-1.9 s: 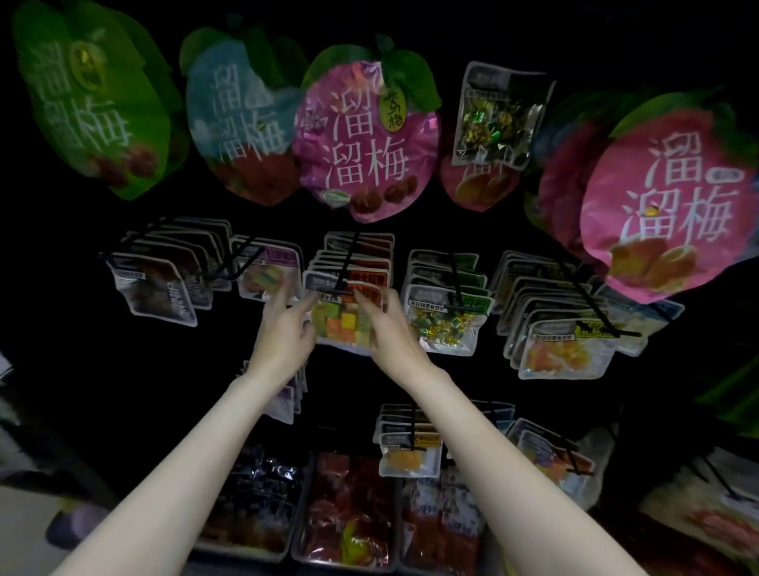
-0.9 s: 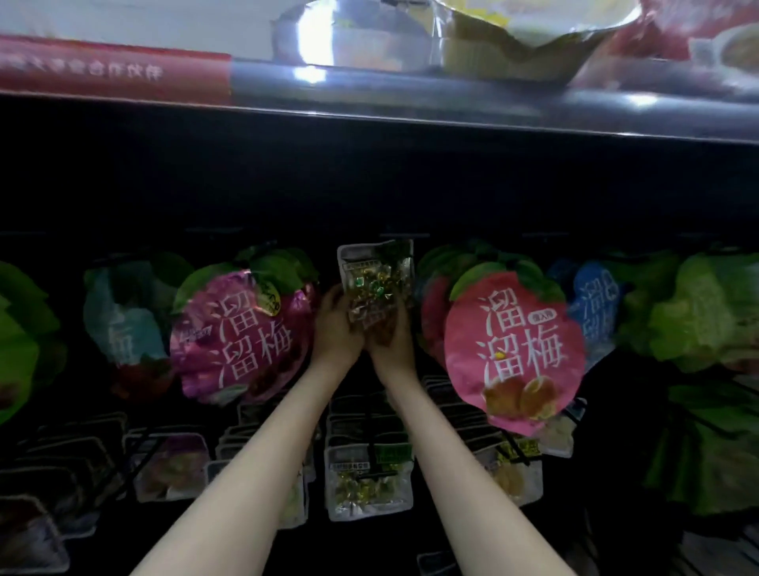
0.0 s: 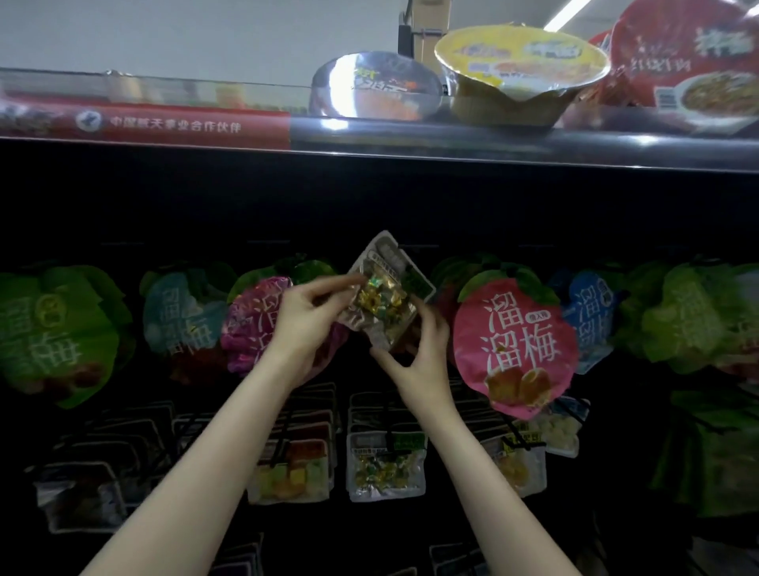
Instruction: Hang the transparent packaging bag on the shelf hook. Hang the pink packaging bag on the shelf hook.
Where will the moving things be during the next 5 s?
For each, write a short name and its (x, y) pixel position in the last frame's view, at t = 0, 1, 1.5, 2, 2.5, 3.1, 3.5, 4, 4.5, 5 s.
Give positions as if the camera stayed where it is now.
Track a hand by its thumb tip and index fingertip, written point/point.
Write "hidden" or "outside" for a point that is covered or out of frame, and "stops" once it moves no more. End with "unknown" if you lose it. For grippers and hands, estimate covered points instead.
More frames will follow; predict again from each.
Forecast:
clear bag of green and gold candies: (385, 291) (394, 508) (393, 491) (400, 474) stops
pink plum snack bag: (515, 344) (515, 344) (515, 344) (515, 344) (526, 333) (402, 330) (408, 344) (406, 338) (410, 342) (411, 329)
left hand: (353, 289)/(367, 275) (375, 513)/(382, 453) (369, 532)/(375, 469) (369, 442)/(380, 412) (512, 359)/(466, 291) (388, 355)/(356, 293) (394, 362)/(364, 304) (388, 358)/(363, 304) (390, 349)/(370, 302) (405, 328)/(399, 288)
right hand: (372, 340)/(409, 292) (403, 510)/(405, 447) (403, 493)/(396, 448) (472, 447)/(453, 428) (527, 367)/(576, 302) (410, 355)/(439, 282) (414, 364)/(445, 292) (411, 366)/(445, 289) (413, 363)/(448, 293) (414, 351)/(428, 290)

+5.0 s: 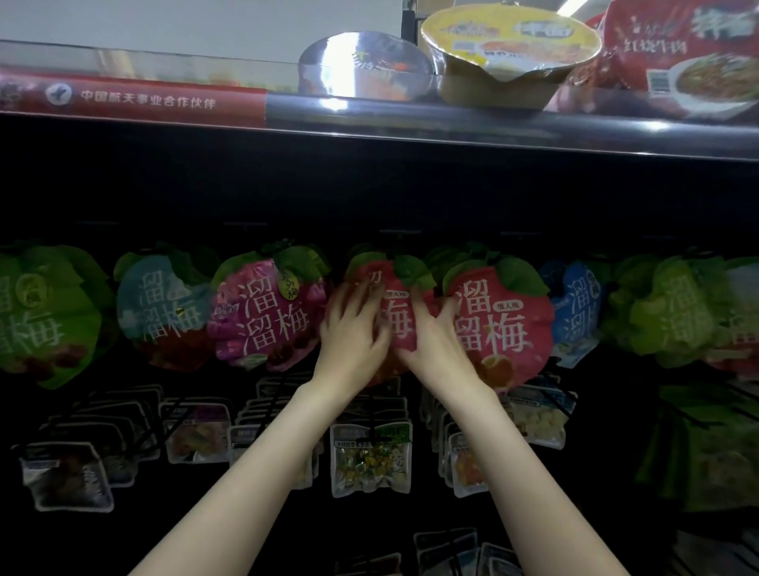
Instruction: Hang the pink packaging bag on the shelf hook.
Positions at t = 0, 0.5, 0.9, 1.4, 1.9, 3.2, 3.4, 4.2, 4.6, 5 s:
pink plum snack bag: (393, 316) (390, 298) (388, 304) (388, 304) hidden hidden hidden hidden hidden hidden
pink plum snack bag: (498, 323) (496, 322) (510, 326) (511, 333) (401, 322) (412, 324) (409, 321) (383, 302) (393, 302) (392, 283)
pink plum snack bag: hidden hidden hidden hidden (494, 310) (494, 310) (494, 310) (482, 315) (544, 313) (485, 348)
left hand: (387, 315)/(382, 275) (402, 351)/(402, 306) (474, 338)/(434, 281) (484, 364)/(434, 289) (412, 322)/(383, 253) (410, 295)/(396, 261) (405, 301)/(397, 260) (413, 381)/(431, 329) (419, 374)/(434, 323) (410, 307)/(404, 274)
right hand: (395, 338)/(412, 277) (497, 335)/(545, 289) (511, 338)/(552, 277) (524, 337)/(552, 274) (429, 328)/(442, 280) (442, 332)/(457, 295) (436, 331)/(449, 293) (491, 320)/(507, 304) (583, 275)/(576, 266) (525, 308)/(519, 297)

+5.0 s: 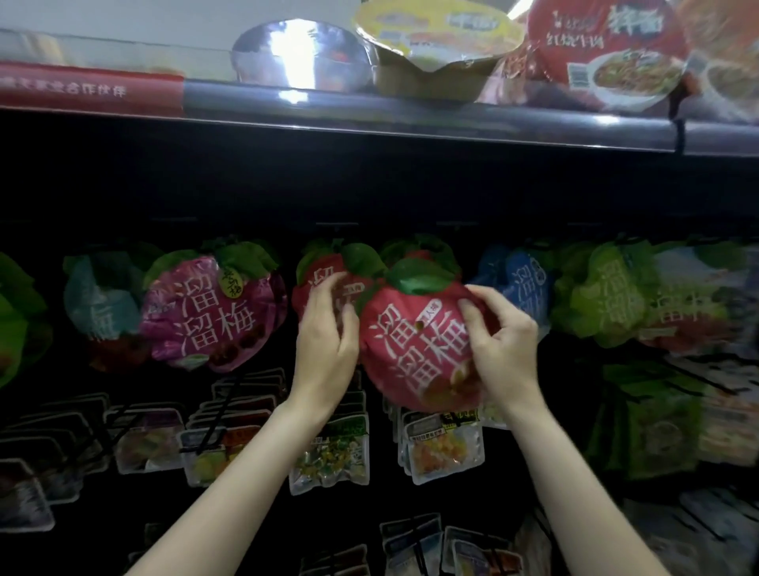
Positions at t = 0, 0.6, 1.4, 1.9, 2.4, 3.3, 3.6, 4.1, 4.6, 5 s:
pink plum snack bag: (422, 336) (358, 315) (322, 297) (330, 298) (296, 288) hidden hidden hidden hidden hidden
pink plum snack bag: (421, 252) (421, 252) (426, 295) (514, 311) (346, 328) (332, 315) (339, 315) (326, 306) (326, 302) (330, 306)
blue and green plum snack bag: hidden hidden hidden (409, 286) (409, 286) (409, 286) (409, 286) (409, 286) (422, 296) (438, 307)
left hand: (350, 299)/(345, 267) (335, 291)/(338, 250) (338, 371)/(350, 314) (361, 342)/(360, 295) (263, 290)/(282, 274) (339, 281)/(340, 242) (348, 299)/(341, 262) (350, 361)/(379, 312) (343, 361)/(368, 315) (365, 373)/(379, 321)
right hand: (461, 296)/(457, 286) (398, 284)/(392, 276) (442, 316)/(443, 315) (554, 305)/(547, 331) (427, 315)/(417, 319) (357, 327)/(385, 270) (354, 327)/(385, 277) (438, 340)/(471, 338) (430, 331)/(442, 321) (467, 351)/(470, 341)

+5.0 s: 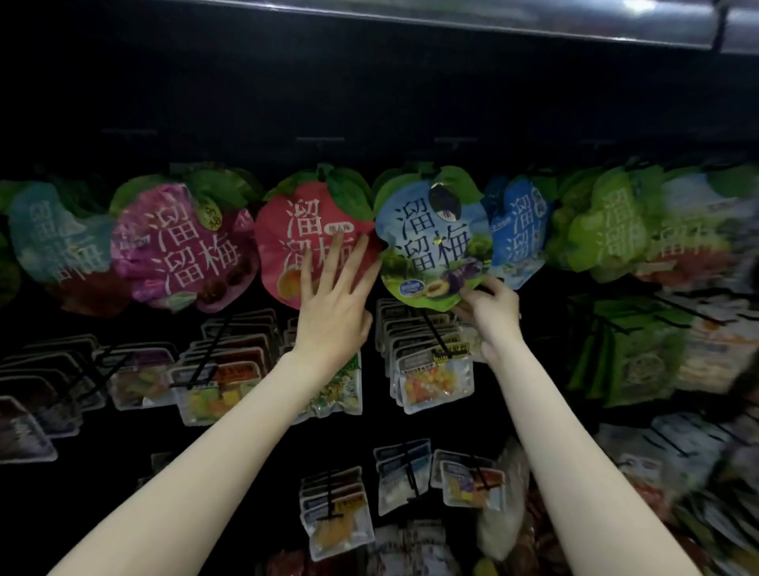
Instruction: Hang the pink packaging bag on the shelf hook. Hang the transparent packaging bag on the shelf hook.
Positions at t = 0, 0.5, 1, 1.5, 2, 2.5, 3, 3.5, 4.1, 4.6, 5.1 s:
clear bag of square candies with orange label: (472, 486) (472, 486) (476, 484) (478, 505) outside (385, 474) (248, 442) (216, 421) (218, 413) stops
left hand: (357, 309)/(371, 256) (403, 469)/(416, 428) (436, 521)/(428, 474) (442, 530)/(426, 479) (384, 571)/(374, 545) (355, 455)/(354, 449) (216, 432)/(191, 394) (208, 437)/(202, 405) (188, 433)/(183, 396) (208, 417)/(208, 382) (206, 432)/(210, 389)
right hand: (462, 288)/(465, 278) (531, 417)/(527, 406) (508, 505)/(493, 462) (506, 497)/(497, 491) (434, 555)/(425, 556) (407, 448)/(403, 414) (292, 424)/(263, 392) (251, 411)/(222, 375) (253, 402)/(220, 368) (248, 402)/(225, 370) (258, 410)/(232, 368)

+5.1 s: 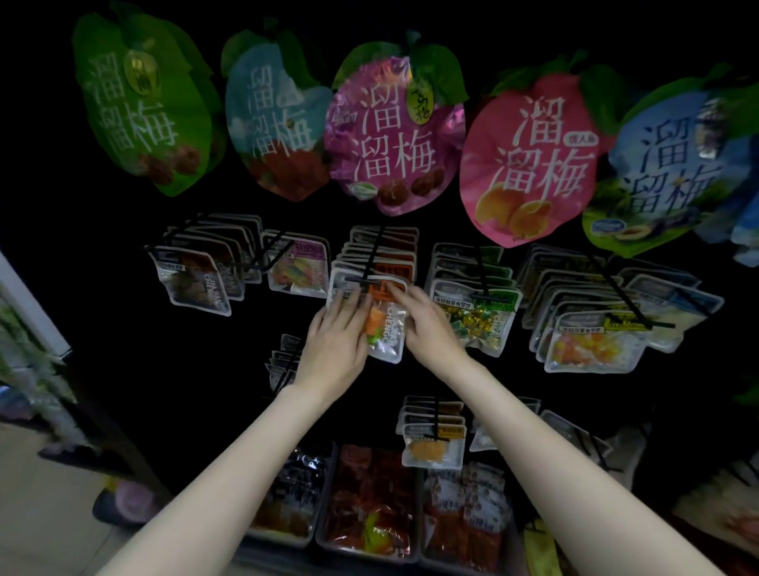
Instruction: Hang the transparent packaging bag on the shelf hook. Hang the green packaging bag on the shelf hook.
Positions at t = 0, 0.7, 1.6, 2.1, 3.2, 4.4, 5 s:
clear milk candy bag with blue label: (670, 314) (670, 314) (670, 314) (670, 314) (693, 346) (684, 339) (684, 339)
left hand: (369, 330)/(367, 291) (532, 441)/(538, 407) (568, 417)/(559, 378) (611, 355)/(590, 311) (615, 351)/(598, 333) outside outside
right hand: (405, 323)/(388, 277) (645, 485)/(629, 467) (627, 421)/(625, 397) (624, 358)/(630, 322) (734, 346)/(742, 324) outside outside

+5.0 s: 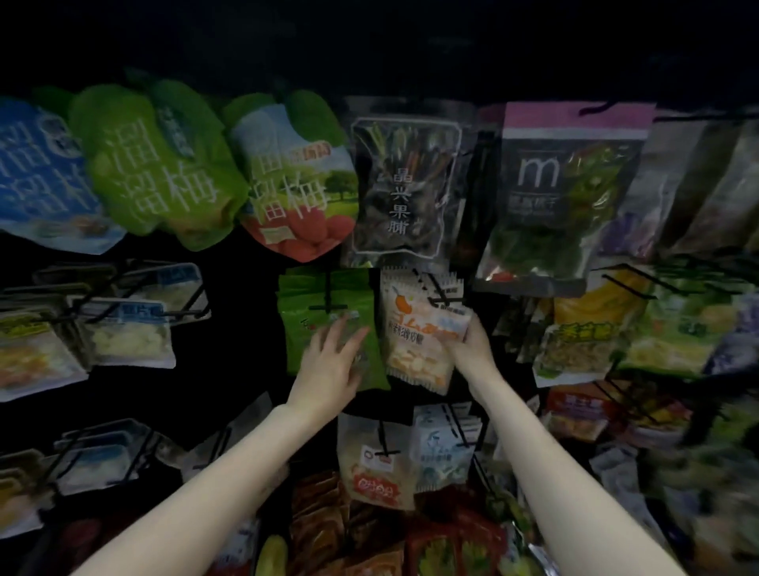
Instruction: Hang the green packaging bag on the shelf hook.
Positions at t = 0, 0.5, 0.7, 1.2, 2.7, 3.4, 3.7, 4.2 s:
green plum snack bag: (160, 164) (160, 164) (160, 164) (161, 154) (155, 160) (170, 156) (177, 171) (177, 171)
bayberry snack bag with landscape print: (294, 178) (294, 178) (294, 178) (302, 180) (303, 179) (309, 185) stops
left hand: (361, 362)/(366, 319) (333, 349)/(342, 344) (296, 290)/(303, 290) (231, 248)/(216, 192) (190, 305)/(171, 242) (46, 291)/(4, 228) outside outside
right hand: (432, 327)/(454, 308) (480, 280)/(475, 261) (390, 232)/(402, 195) (366, 195)/(360, 174) (365, 199)/(365, 159) (124, 226)/(112, 173) outside outside

